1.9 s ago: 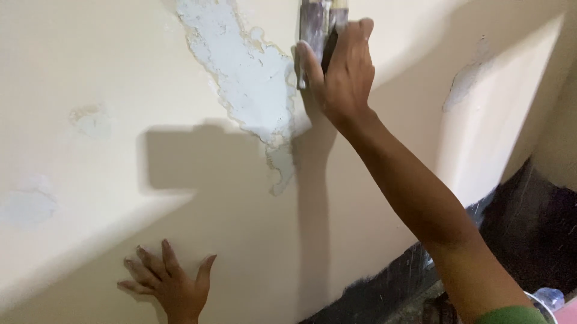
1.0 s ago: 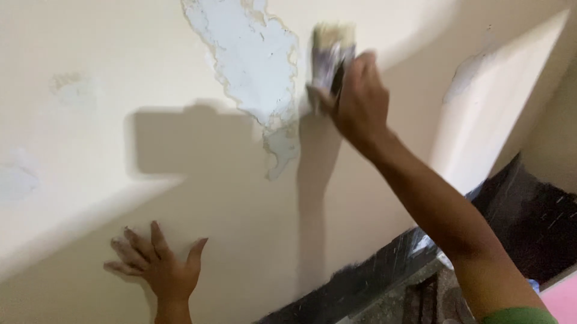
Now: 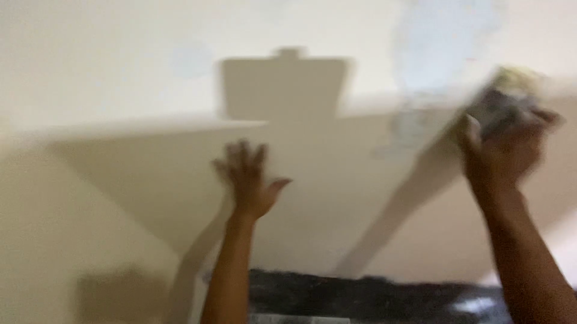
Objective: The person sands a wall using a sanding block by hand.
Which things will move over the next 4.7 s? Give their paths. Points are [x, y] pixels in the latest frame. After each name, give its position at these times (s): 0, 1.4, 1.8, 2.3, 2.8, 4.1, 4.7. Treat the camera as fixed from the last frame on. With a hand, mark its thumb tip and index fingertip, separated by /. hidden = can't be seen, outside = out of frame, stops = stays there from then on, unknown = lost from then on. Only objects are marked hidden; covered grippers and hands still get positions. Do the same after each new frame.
paint-stained brush and sanding block: [503, 103] [83, 130] outside outside outside outside outside
left hand: [291, 180]/[265, 147] outside outside outside outside outside outside
right hand: [470, 128]/[513, 116] [102, 144]/[70, 123] [7, 138]/outside [22, 96]/outside outside outside outside

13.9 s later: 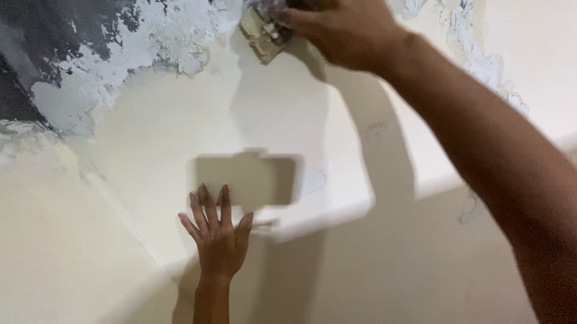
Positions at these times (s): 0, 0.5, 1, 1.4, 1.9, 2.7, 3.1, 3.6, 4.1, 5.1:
paint-stained brush and sanding block: [272, 27] [246, 53] [286, 207] [297, 233] [309, 238] [316, 245] [323, 252] [326, 254] [315, 250] [274, 50]
left hand: [250, 216]/[224, 189] [252, 213]/[226, 185] [317, 252]/[241, 199] [328, 271]/[271, 199] [339, 278]/[298, 212] [342, 293]/[312, 226] [344, 298]/[315, 225] [345, 301]/[313, 234] [337, 288]/[302, 240] [264, 188]/[241, 162]
right hand: [292, 26]/[276, 11] [272, 68]/[248, 49] [290, 201]/[290, 191] [299, 223]/[294, 215] [308, 232]/[301, 223] [317, 231]/[309, 233] [322, 228]/[308, 221] [324, 231]/[304, 228] [320, 226]/[302, 235] [264, 62]/[274, 40]

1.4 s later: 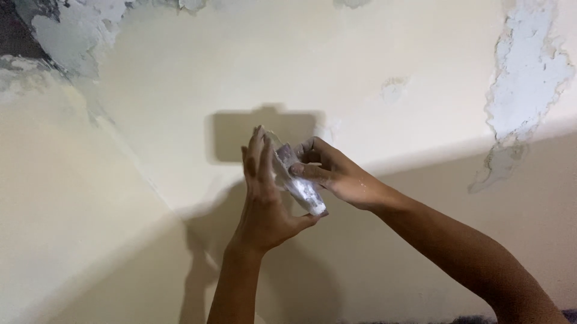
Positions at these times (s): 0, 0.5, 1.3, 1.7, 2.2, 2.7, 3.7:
paint-stained brush and sanding block: [296, 176] [307, 182] [314, 191] [321, 197] [323, 200] [313, 195] outside
left hand: [325, 216]/[270, 137] [334, 224]/[299, 154] [336, 237]/[312, 171] [338, 242]/[316, 169] [339, 245]/[313, 179] [332, 233]/[301, 183] [263, 128]/[239, 95]
right hand: [298, 166]/[294, 158] [307, 176]/[300, 168] [317, 177]/[307, 179] [322, 174]/[307, 167] [324, 177]/[303, 173] [320, 171]/[300, 180] outside

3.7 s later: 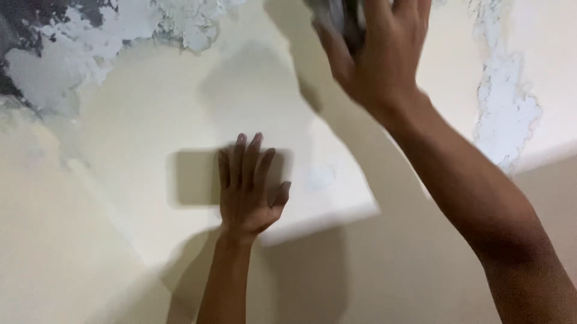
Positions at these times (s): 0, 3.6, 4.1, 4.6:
paint-stained brush and sanding block: [343, 16] hidden [269, 13] hidden
left hand: [286, 180]/[269, 149] [280, 182]/[281, 162] [272, 188]/[273, 159] [262, 217]/[261, 174]

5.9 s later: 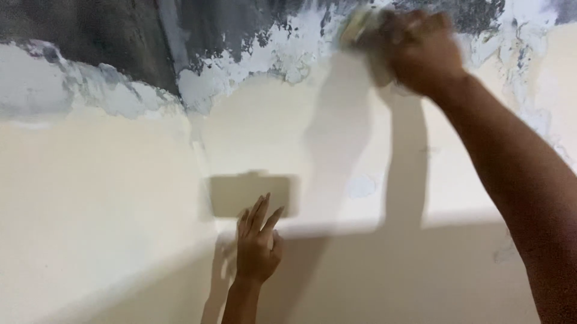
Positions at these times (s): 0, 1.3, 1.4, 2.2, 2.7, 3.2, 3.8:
paint-stained brush and sanding block: [377, 34] [256, 32] [240, 39] [217, 52] [199, 59] [204, 45] [225, 51]
left hand: [272, 232]/[281, 210] [256, 194]/[255, 156] [258, 195]/[255, 158] [244, 232]/[242, 194] [240, 239]/[243, 198] stops
right hand: [385, 53]/[383, 20] [281, 41]/[260, 26] [271, 52]/[244, 40] [228, 75]/[223, 50] [212, 84]/[206, 61] [207, 71]/[203, 45] [227, 65]/[216, 56]

